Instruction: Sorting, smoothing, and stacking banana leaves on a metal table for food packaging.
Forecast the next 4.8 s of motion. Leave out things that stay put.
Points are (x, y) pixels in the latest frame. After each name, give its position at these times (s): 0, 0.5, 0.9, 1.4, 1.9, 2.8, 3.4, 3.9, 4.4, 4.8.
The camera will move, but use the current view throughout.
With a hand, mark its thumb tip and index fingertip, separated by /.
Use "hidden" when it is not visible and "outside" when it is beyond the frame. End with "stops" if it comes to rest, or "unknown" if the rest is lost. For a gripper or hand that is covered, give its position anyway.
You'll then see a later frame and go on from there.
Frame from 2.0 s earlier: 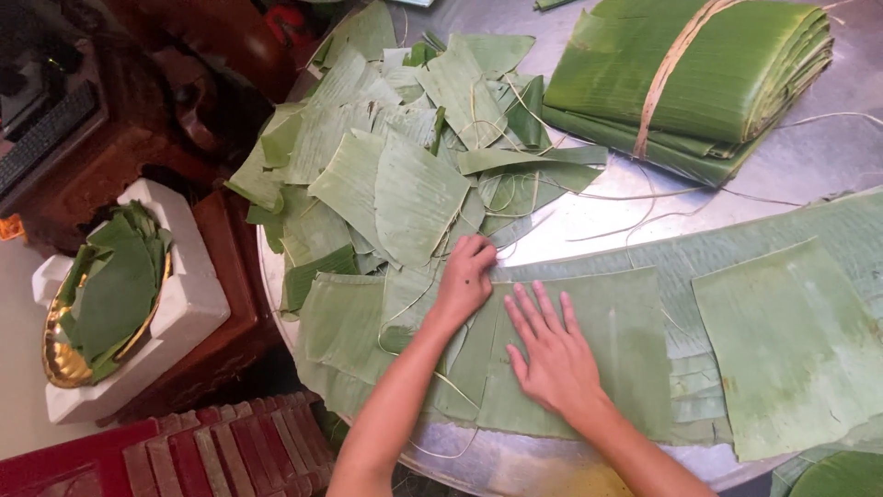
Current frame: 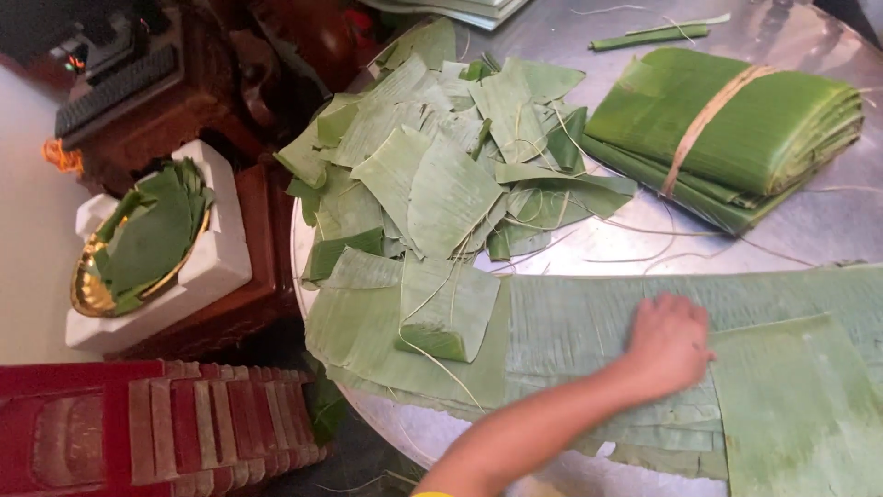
large square banana leaf piece: (800, 411) (801, 403) (493, 157) (400, 198) stops
small pale banana leaf piece: (448, 306) (448, 306) (448, 306) (482, 321) (415, 161) stops
tapered banana leaf piece: (393, 348) (393, 348) (393, 348) (393, 348) (393, 348) (522, 321) (478, 316) (484, 324) stops
narrow pale leaf offcut: hidden hidden hidden hidden hidden (612, 247) (721, 285) stops
thin leaf edge fiber: hidden hidden hidden hidden hidden hidden (588, 378) (627, 347) (683, 346) (723, 332)
left hand: (710, 351)/(692, 329) (731, 363)/(737, 352) (438, 206)/(413, 199) (444, 295)/(444, 291) (416, 230)/(374, 216) (462, 372)/(442, 345) (517, 373)/(521, 334) (527, 337)/(533, 299) (534, 299)/(542, 260) (526, 320)/(555, 287)

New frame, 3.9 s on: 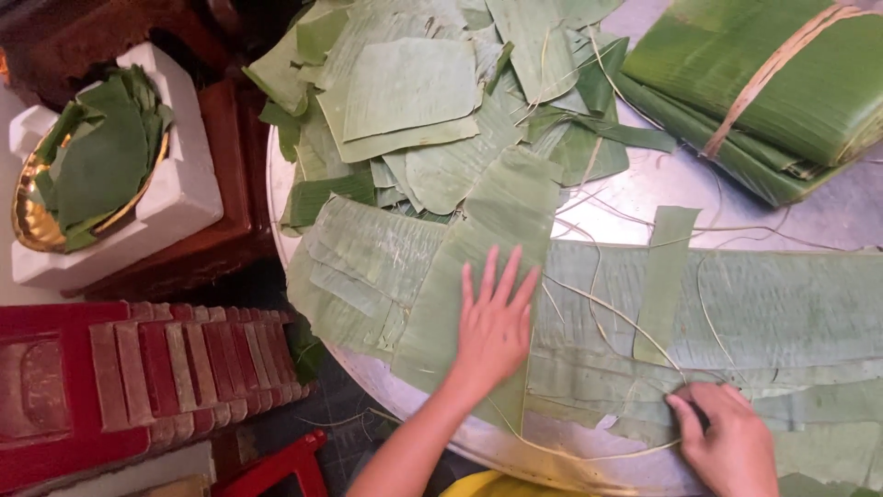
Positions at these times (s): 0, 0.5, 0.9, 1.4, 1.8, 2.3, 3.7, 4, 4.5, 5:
tapered banana leaf piece: (479, 283) (479, 283) (479, 283) (562, 396) outside hidden hidden hidden hidden hidden
long curved banana leaf strip: (690, 306) (690, 306) (690, 306) (690, 306) (690, 306) (690, 306) (636, 353) (562, 360) (564, 344) (548, 329)
narrow pale leaf offcut: (664, 283) (664, 283) (664, 283) (664, 283) (664, 283) (664, 283) (658, 262) (633, 268) (652, 284) (647, 272)
thin leaf edge fiber: (628, 320) (682, 320) (731, 312) (813, 344) (813, 344) (813, 344) hidden hidden hidden hidden
left hand: (527, 309)/(538, 267) (539, 266)/(552, 224) (528, 289)/(563, 255) (614, 372)/(622, 366) (650, 323)/(659, 283) (497, 127)/(498, 139) (491, 233)/(493, 240) (392, 285)/(400, 229) (287, 219)/(302, 164) (632, 413)/(634, 386)
right hand: (677, 401)/(681, 410) (802, 389)/(803, 398) (867, 338)/outside (596, 430)/(606, 401) outside outside (712, 403)/(748, 355) (718, 385)/(762, 344) (773, 415)/(761, 412) outside/(837, 383)

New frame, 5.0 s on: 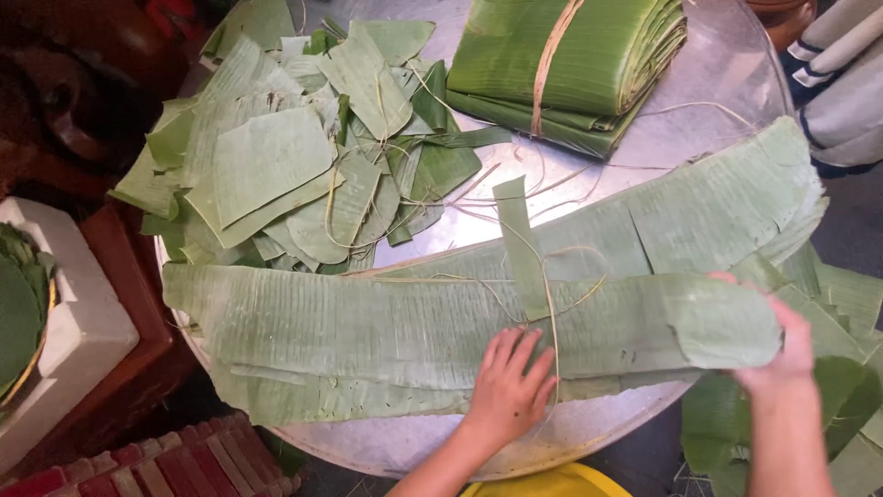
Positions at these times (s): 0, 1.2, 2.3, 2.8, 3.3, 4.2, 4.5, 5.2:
long curved banana leaf strip: (469, 329) (476, 331) (479, 337) (595, 359) (627, 65) (527, 157) stops
long straight banana leaf strip: hidden hidden hidden hidden hidden (421, 346) (398, 350) (397, 354)
narrow pale leaf offcut: (521, 248) (525, 242) (537, 230) (544, 240) stops
left hand: (557, 375)/(550, 351) (554, 373)/(552, 372) (503, 401)/(512, 340) (316, 363)/(336, 341) (270, 210)/(269, 178) (322, 289)/(334, 280) (529, 317)/(533, 304) (485, 290)/(503, 277)
right hand: (753, 297)/(710, 282) (575, 373)/(584, 413) (622, 364)/(635, 348) unknown

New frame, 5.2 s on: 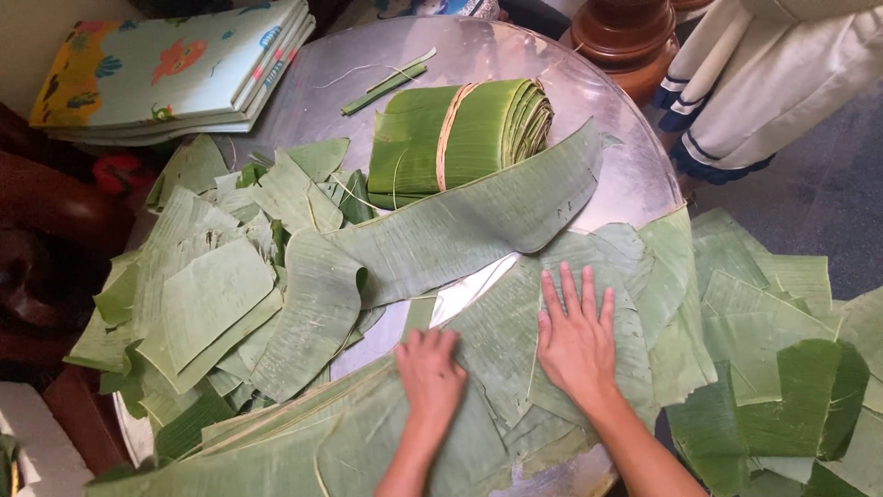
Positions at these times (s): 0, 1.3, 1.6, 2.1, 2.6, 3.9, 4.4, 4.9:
rounded banana leaf piece: (586, 324) (523, 323) (420, 305) (202, 304) stops
long straight banana leaf strip: (366, 456) outside outside outside (359, 488) (361, 393) stops
thin leaf edge fiber: hidden hidden hidden hidden hidden (552, 486) (557, 429) (556, 377)
left hand: (436, 368)/(451, 352) (522, 358)/(459, 307) (358, 319)/(367, 283) (306, 466)/(300, 465) (257, 408)/(243, 420) (477, 478)/(447, 434) (426, 410)/(396, 376) (403, 373)/(376, 338)
right hand: (541, 314)/(547, 271) (572, 339)/(556, 339) (506, 398)/(499, 356) (524, 376)/(523, 365) (559, 434)/(564, 442) outside (641, 450)/(640, 448) (666, 395)/(672, 401)

